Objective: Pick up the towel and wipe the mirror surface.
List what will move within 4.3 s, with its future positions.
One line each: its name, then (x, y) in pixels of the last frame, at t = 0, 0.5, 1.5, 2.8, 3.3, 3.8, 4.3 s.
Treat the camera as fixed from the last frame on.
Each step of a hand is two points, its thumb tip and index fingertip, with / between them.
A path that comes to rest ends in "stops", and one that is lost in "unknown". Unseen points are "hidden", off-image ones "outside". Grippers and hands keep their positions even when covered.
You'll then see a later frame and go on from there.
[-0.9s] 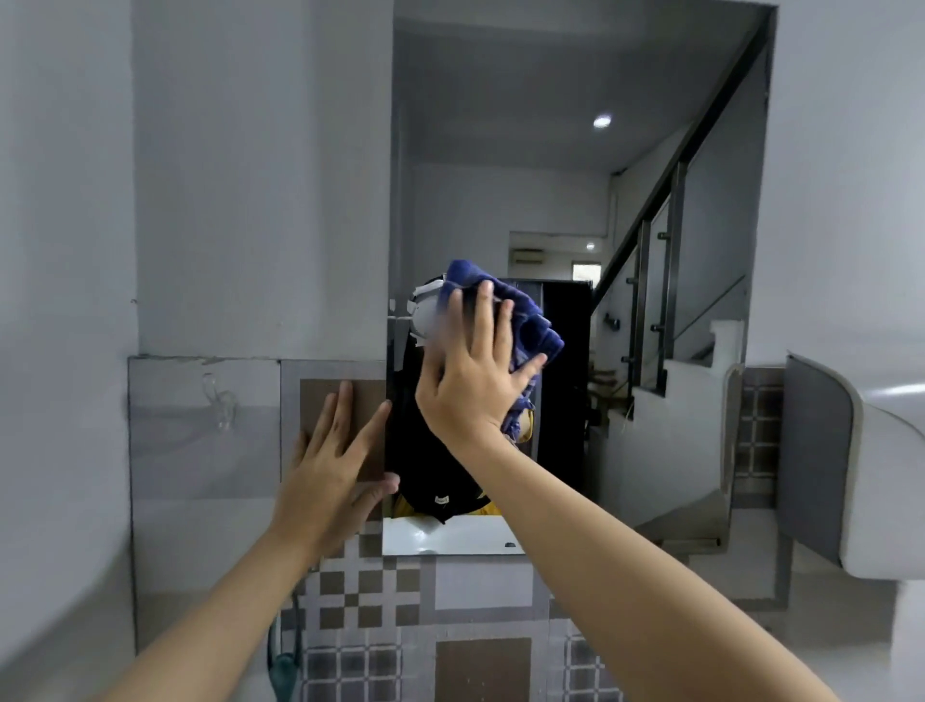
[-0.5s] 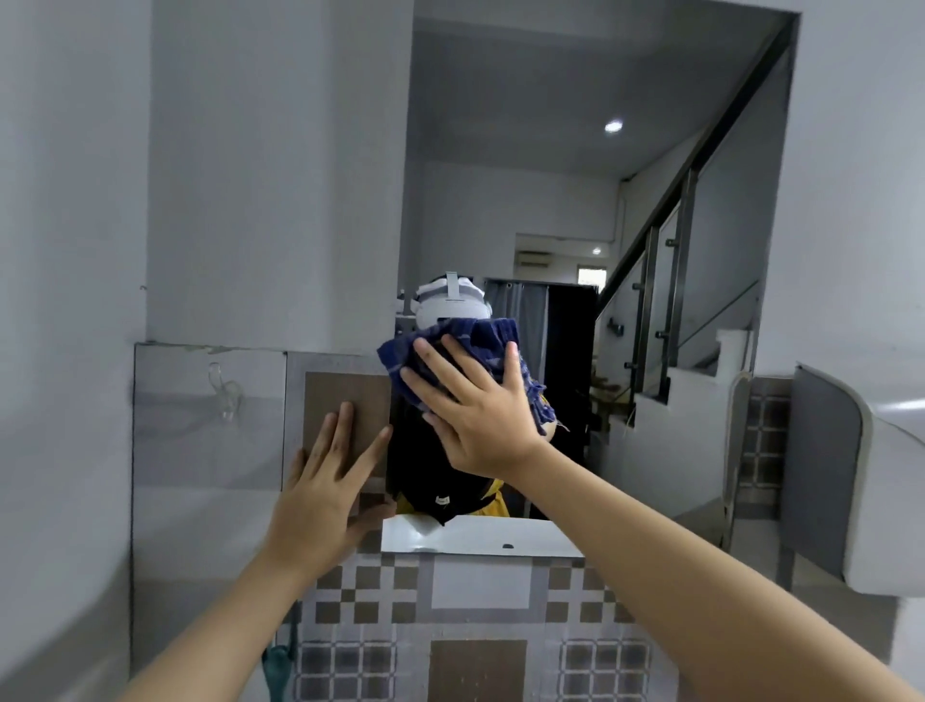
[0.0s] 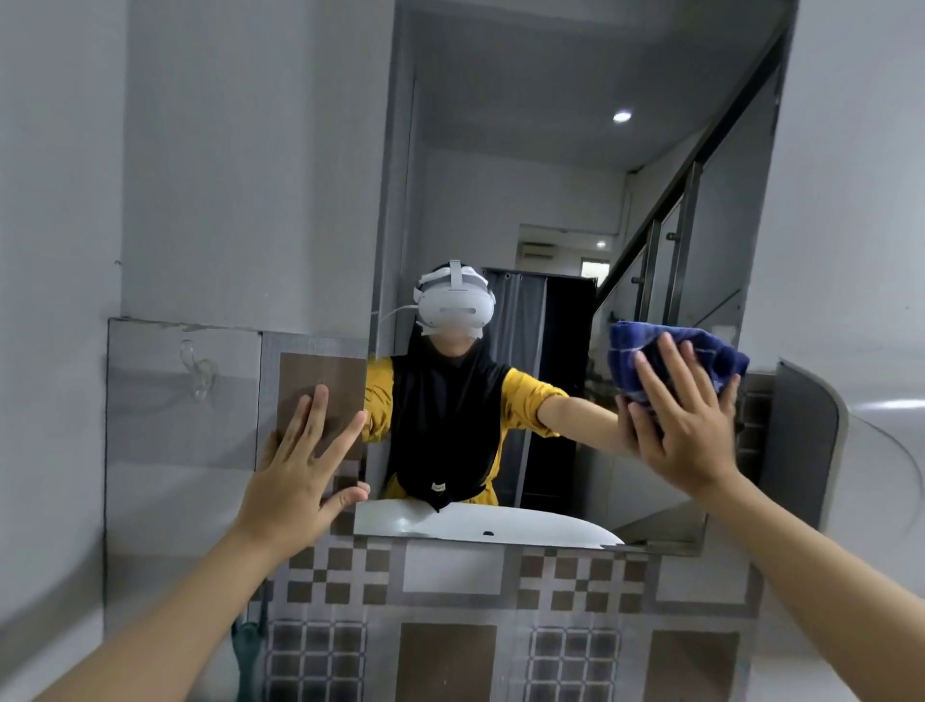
blue plaid towel: (672, 365) (556, 395) (614, 418) (438, 453) (611, 462) (609, 502) (402, 467)
left hand: (370, 488)/(358, 412) (371, 486)/(357, 411) (368, 507)/(360, 434) (359, 513)/(359, 434) (366, 506)/(360, 434) (368, 504)/(361, 434) (308, 496)/(318, 431)
right hand: (634, 396)/(642, 353) (498, 403)/(530, 365) (588, 472)/(573, 421) (404, 490)/(396, 445) (575, 498)/(571, 453) (569, 490)/(613, 473) (360, 506)/(379, 447)

